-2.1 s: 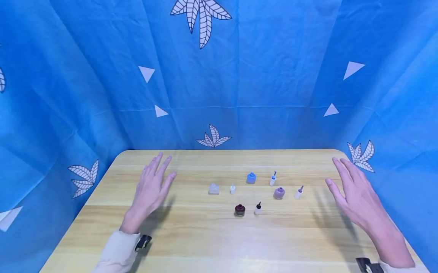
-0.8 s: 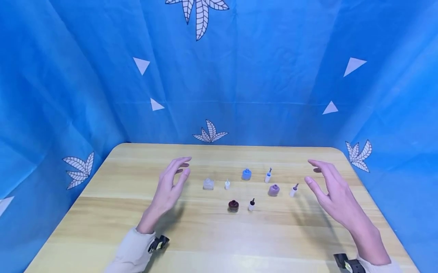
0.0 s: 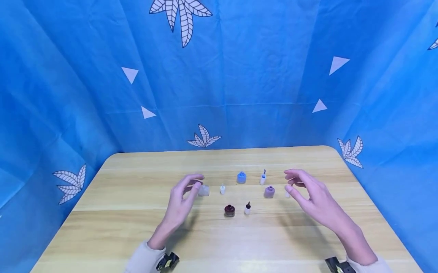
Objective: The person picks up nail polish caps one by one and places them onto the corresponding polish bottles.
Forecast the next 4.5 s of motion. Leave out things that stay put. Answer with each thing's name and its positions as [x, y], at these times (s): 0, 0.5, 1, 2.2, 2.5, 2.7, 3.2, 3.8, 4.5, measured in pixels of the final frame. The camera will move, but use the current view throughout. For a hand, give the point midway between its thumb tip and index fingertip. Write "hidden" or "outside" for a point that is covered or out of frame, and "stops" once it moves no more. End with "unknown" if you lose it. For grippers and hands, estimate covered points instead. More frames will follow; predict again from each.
dark red nail polish bottle: [229, 211] [229, 211] [229, 211] [229, 211] [229, 211] [229, 211] [230, 211] [229, 204] [231, 190]
white cap with dark red brush: [247, 209] [247, 209] [247, 209] [247, 209] [247, 209] [247, 210] [248, 209] [251, 205] [260, 193]
left hand: [198, 180] [207, 190] [216, 199] [227, 210] [228, 212] [229, 213] [230, 212] [229, 206] [232, 193]
right hand: [283, 181] [269, 190] [261, 199] [253, 208] [247, 208] [245, 209] [244, 211] [247, 207] [257, 196]

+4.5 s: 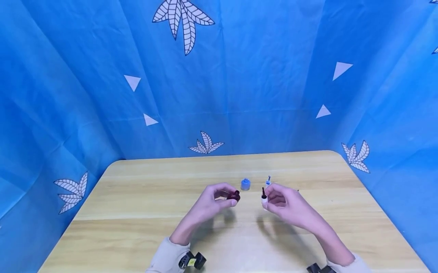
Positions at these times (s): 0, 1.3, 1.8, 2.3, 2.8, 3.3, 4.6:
dark red nail polish bottle: [234, 197] [234, 183] [233, 183] [234, 184] [237, 186] [240, 188] [236, 192]
white cap with dark red brush: [264, 200] [275, 183] [278, 183] [275, 182] [272, 184] [271, 187] [265, 192]
left hand: [235, 200] [235, 182] [234, 182] [232, 185] [235, 186] [240, 190] [238, 193]
right hand: [261, 203] [271, 185] [275, 184] [275, 183] [273, 187] [271, 190] [268, 192]

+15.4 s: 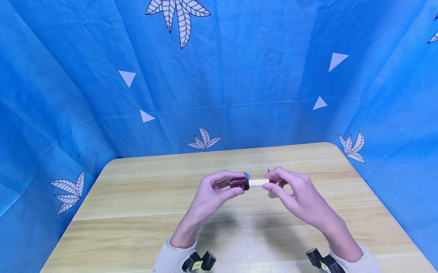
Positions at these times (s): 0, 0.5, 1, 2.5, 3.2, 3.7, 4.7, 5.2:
dark red nail polish bottle: [240, 184] [242, 184] [242, 186] [253, 210] [254, 215] stops
white cap with dark red brush: [258, 183] [259, 183] [258, 184] [254, 202] [254, 207] [254, 211] stops
left hand: [242, 184] [244, 185] [243, 187] [249, 210] [251, 216] [251, 218] [242, 210] [225, 192]
right hand: [262, 186] [265, 187] [263, 186] [251, 202] [251, 208] [253, 212] [256, 202] [253, 186]

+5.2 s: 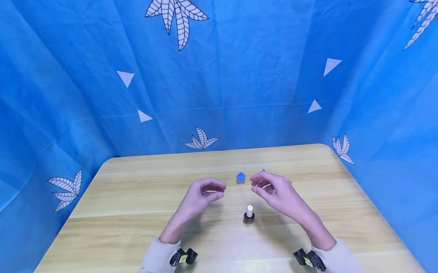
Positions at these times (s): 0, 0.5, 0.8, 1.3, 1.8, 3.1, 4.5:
clear nail polish bottle: [204, 192] [204, 192] [204, 192] [204, 192] [204, 192] [203, 191] [225, 179]
white cap with clear brush: [223, 190] [223, 190] [223, 190] [223, 190] [223, 190] [221, 190] [254, 175]
left hand: [221, 192] [206, 184] [204, 185] [203, 189] [202, 190] [200, 192] [225, 180]
right hand: [248, 186] [234, 187] [232, 185] [227, 187] [222, 189] [219, 192] [251, 177]

